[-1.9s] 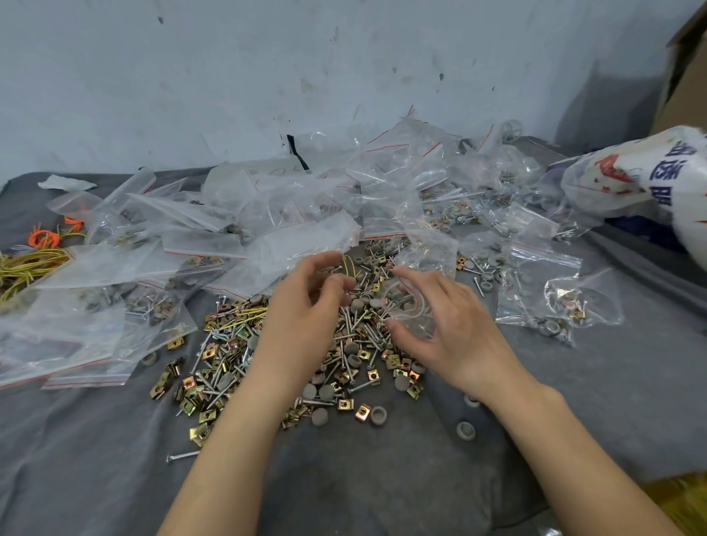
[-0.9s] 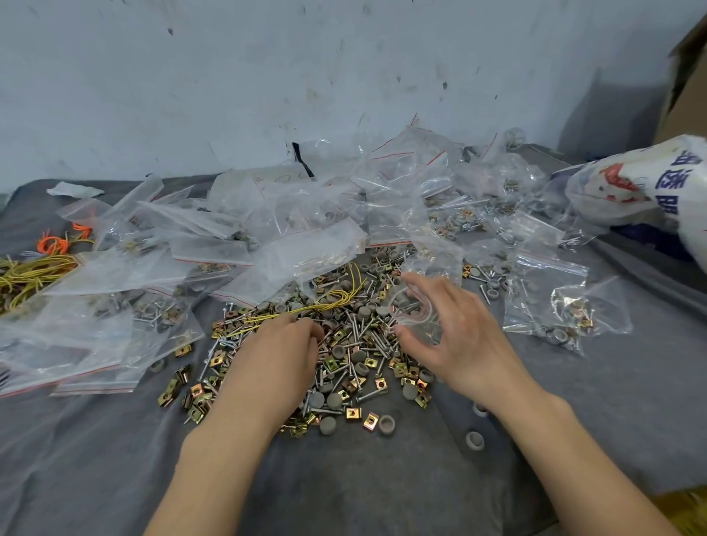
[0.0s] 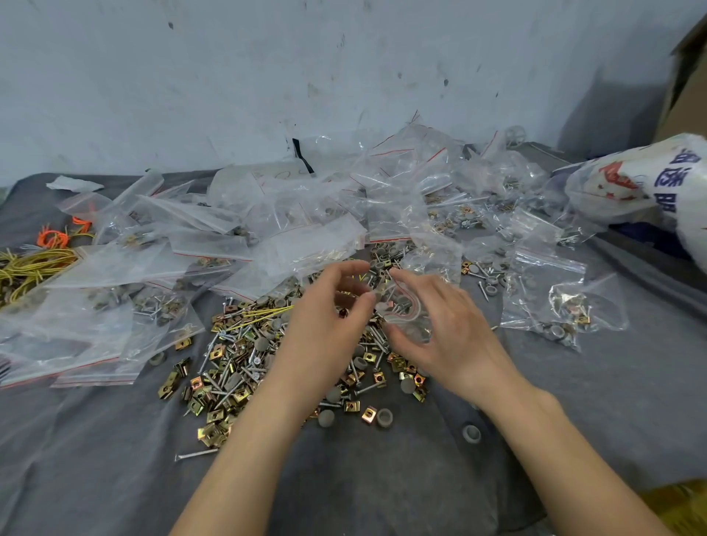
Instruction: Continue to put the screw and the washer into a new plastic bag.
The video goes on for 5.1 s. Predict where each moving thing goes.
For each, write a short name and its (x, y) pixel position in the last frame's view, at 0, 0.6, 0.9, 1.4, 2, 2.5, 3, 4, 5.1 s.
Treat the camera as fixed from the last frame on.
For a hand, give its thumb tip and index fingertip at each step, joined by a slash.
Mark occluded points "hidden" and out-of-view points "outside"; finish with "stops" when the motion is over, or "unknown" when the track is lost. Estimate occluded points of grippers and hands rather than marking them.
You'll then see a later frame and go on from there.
clear zip bag with red seal: (404, 308) (410, 305) (411, 303) (415, 305) (416, 305) (417, 307) (452, 277) (497, 269) (429, 290)
left hand: (375, 291)/(374, 266) (339, 310)/(349, 294) (357, 342)/(371, 328) (362, 340)/(367, 327) (356, 315)/(365, 307) (396, 282)/(406, 263) (374, 298)/(377, 284) (400, 360)/(401, 352) (363, 293)/(366, 293)
right hand: (388, 325)/(391, 274) (393, 320)/(397, 269) (395, 319)/(399, 271) (400, 320)/(403, 270) (401, 321)/(405, 270) (401, 321)/(404, 269) (438, 280)/(445, 238) (500, 238)/(488, 235) (412, 296)/(420, 249)

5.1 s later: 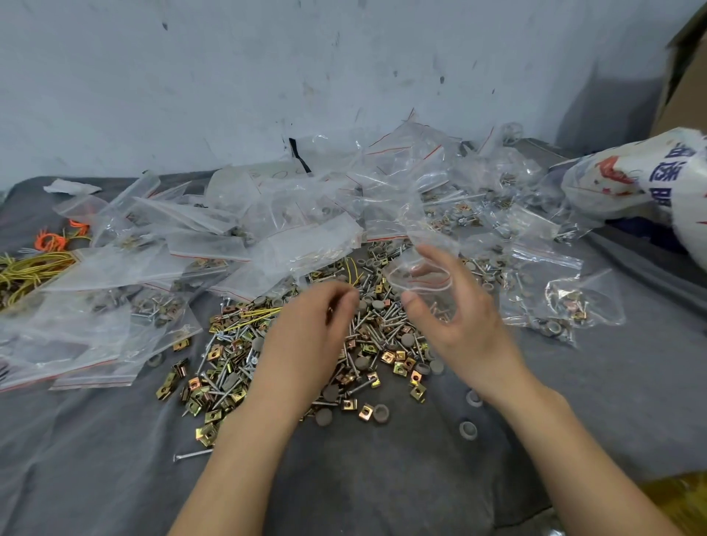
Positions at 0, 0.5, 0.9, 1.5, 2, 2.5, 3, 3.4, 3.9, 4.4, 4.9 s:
clear zip bag with red seal: (424, 287) (410, 296) (467, 275) (447, 277) (413, 281) (441, 272) (402, 289) (387, 297) (430, 281) (460, 268) (434, 278)
left hand: (358, 292)/(362, 292) (378, 261)/(376, 242) (399, 366)/(394, 349) (345, 405)/(348, 375) (341, 393)/(352, 369) (331, 336)/(342, 317) (339, 258)/(346, 236) (350, 267)/(355, 255) (328, 344)/(333, 340) (330, 351)/(336, 337) (320, 302)/(326, 287)
right hand: (407, 294)/(414, 247) (387, 304)/(396, 255) (470, 249)/(462, 231) (420, 268)/(431, 229) (389, 285)/(401, 241) (436, 250)/(435, 221) (383, 292)/(390, 246) (367, 307)/(375, 253) (415, 269)/(423, 229) (462, 239)/(457, 227) (418, 261)/(416, 232)

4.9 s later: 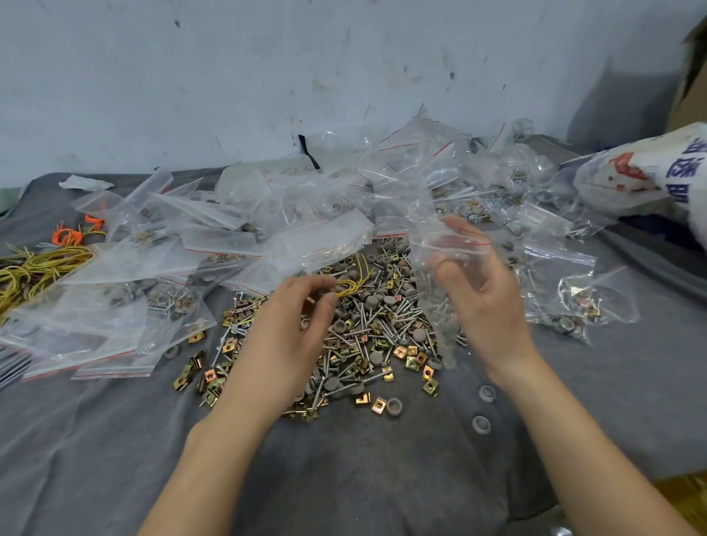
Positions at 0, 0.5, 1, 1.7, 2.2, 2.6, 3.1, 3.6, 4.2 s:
clear zip bag with red seal: (449, 273) (471, 286) (478, 285) (418, 276) (409, 282) (427, 282) (434, 280) (444, 276) (400, 288)
left hand: (335, 296)/(340, 282) (325, 279)/(330, 264) (326, 278)/(328, 259) (326, 239)/(333, 223) (346, 238)/(354, 220) (334, 314)/(339, 299) (339, 329)/(348, 308) (340, 354)/(358, 330) (338, 249)/(347, 240)
right hand: (433, 256)/(431, 227) (497, 230)/(465, 224) (502, 221)/(461, 217) (396, 281)/(401, 237) (389, 288)/(398, 238) (404, 276)/(413, 231) (419, 263)/(430, 220) (429, 267)/(438, 221) (386, 298)/(391, 244)

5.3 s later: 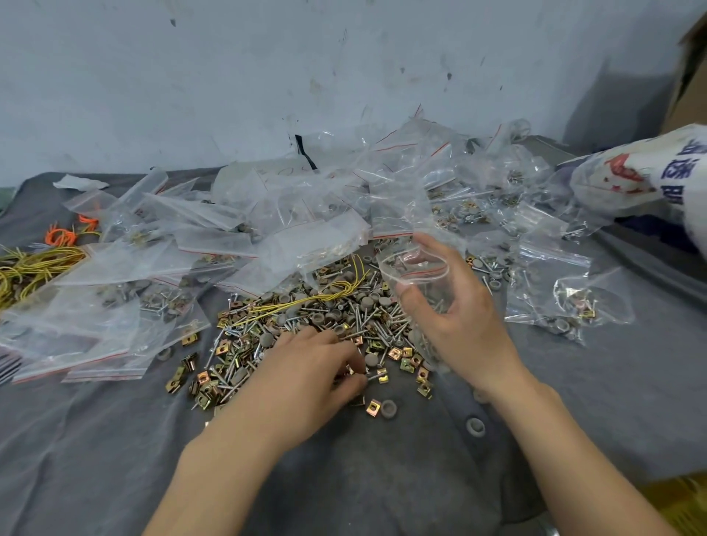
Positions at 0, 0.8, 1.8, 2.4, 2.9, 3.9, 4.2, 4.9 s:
clear zip bag with red seal: (420, 282) (401, 289) (437, 282) (442, 279) (439, 279) (424, 282) (439, 279) (444, 277)
left hand: (372, 370)/(367, 361) (309, 240)/(317, 225) (372, 348)/(371, 348) (355, 367)/(352, 358) (351, 361)/(344, 359) (359, 224)/(367, 223) (354, 312)/(359, 311) (369, 338)/(390, 312)
right hand: (399, 284)/(412, 237) (386, 298)/(393, 243) (419, 271)/(428, 227) (424, 262)/(437, 219) (420, 262)/(434, 220) (408, 278)/(414, 234) (425, 268)/(433, 226) (431, 262)/(441, 221)

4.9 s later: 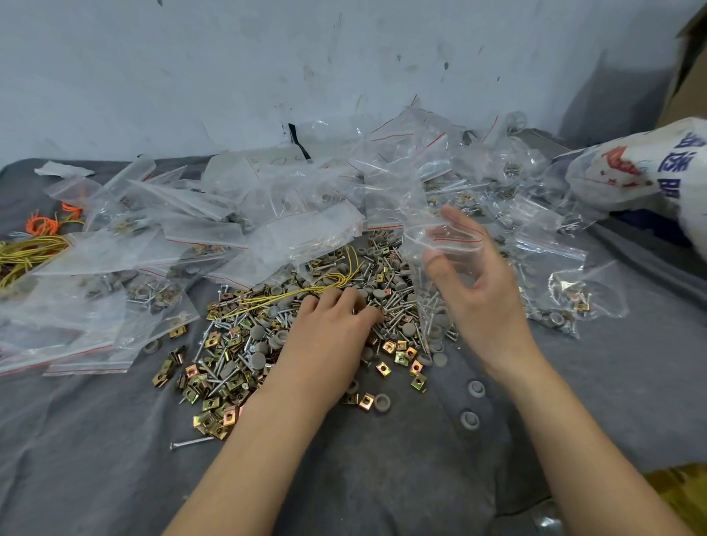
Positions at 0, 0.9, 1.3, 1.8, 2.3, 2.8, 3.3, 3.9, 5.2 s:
clear zip bag with red seal: (440, 269) (436, 271) (401, 277) (430, 276) (447, 267) (449, 267) (442, 269) (420, 276) (446, 268)
left hand: (363, 331)/(384, 305) (355, 273)/(360, 265) (366, 220)/(371, 213) (351, 251)/(358, 248) (382, 331)/(394, 325) (366, 339)/(373, 311) (340, 244)/(350, 232) (384, 217)/(398, 201) (386, 326)/(381, 318)
right hand: (427, 253)/(437, 211) (421, 258)/(429, 215) (383, 284)/(391, 233) (412, 265)/(421, 219) (433, 248)/(445, 208) (435, 249)/(446, 207) (426, 254)/(436, 212) (399, 273)/(409, 227) (433, 250)/(443, 208)

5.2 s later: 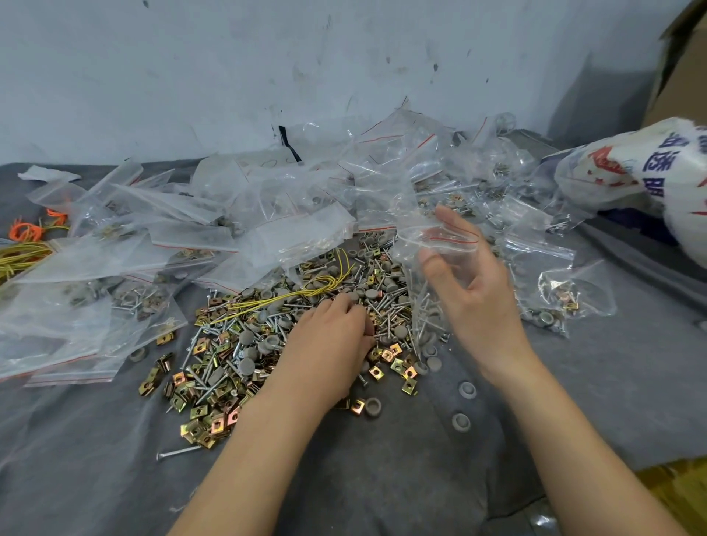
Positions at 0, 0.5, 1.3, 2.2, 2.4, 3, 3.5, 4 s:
clear zip bag with red seal: (435, 270) (408, 275) (415, 276) (433, 272) (437, 271) (451, 264) stops
left hand: (377, 329)/(372, 321) (323, 228)/(342, 227) (391, 234)/(391, 210) (363, 328)/(350, 295) (362, 328)/(355, 303) (340, 330)/(347, 324) (309, 313)/(325, 310) (313, 309)/(328, 303)
right hand: (422, 252)/(432, 209) (387, 275)/(397, 229) (394, 274)/(414, 211) (417, 259)/(440, 204) (423, 255)/(446, 202) (438, 250)/(460, 195) stops

